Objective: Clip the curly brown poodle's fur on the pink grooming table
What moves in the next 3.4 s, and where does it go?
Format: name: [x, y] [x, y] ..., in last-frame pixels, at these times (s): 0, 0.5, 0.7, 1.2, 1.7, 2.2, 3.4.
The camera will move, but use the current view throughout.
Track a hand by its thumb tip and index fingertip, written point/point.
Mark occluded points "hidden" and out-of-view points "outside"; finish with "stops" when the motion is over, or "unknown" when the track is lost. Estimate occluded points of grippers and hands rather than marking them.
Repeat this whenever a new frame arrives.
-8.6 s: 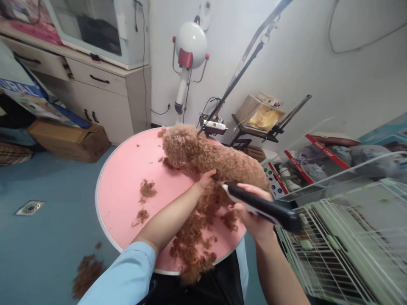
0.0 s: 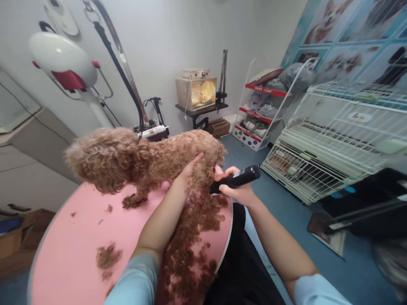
black electric hair clipper: [237, 180] [234, 181] [245, 175] [230, 184] [246, 161] [240, 167] [238, 200]
left hand: [203, 155]/[216, 160] [198, 153]/[211, 157] [199, 153]/[211, 158] [198, 152]/[209, 156] [201, 162]/[208, 163] [198, 159]/[202, 157] unknown
right hand: [219, 186]/[225, 179] [222, 188]/[224, 180] [237, 177]/[235, 172] [226, 188]/[224, 182] [227, 164]/[233, 159] [224, 172]/[231, 163] [219, 192]/[226, 184]

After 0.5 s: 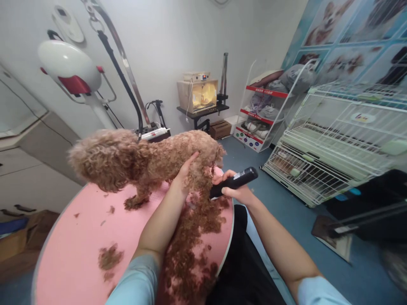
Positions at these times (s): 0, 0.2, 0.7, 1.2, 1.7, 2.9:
black electric hair clipper: [234, 182] [246, 176] [231, 185] [246, 163] [240, 169] [239, 202]
left hand: [199, 154]/[211, 158] [200, 154]/[212, 159] [199, 153]/[210, 158] [202, 164]/[208, 164] [199, 160]/[203, 159] unknown
right hand: [222, 190]/[225, 181] [238, 178]/[236, 173] [226, 190]/[225, 184] [227, 165]/[233, 160] [225, 173]/[231, 164] [220, 193]/[227, 185]

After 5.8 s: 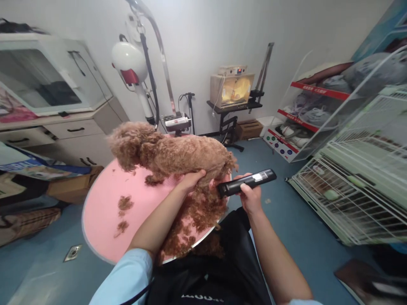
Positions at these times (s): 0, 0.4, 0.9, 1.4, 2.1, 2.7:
black electric hair clipper: [247, 182] [252, 189] [249, 190] [248, 184] [225, 188] [246, 191]
right hand: [236, 184]/[238, 179] [237, 190]/[241, 185] [236, 188]/[239, 186] [235, 183]/[238, 183] [216, 189]/[220, 191] [244, 185]/[239, 188]

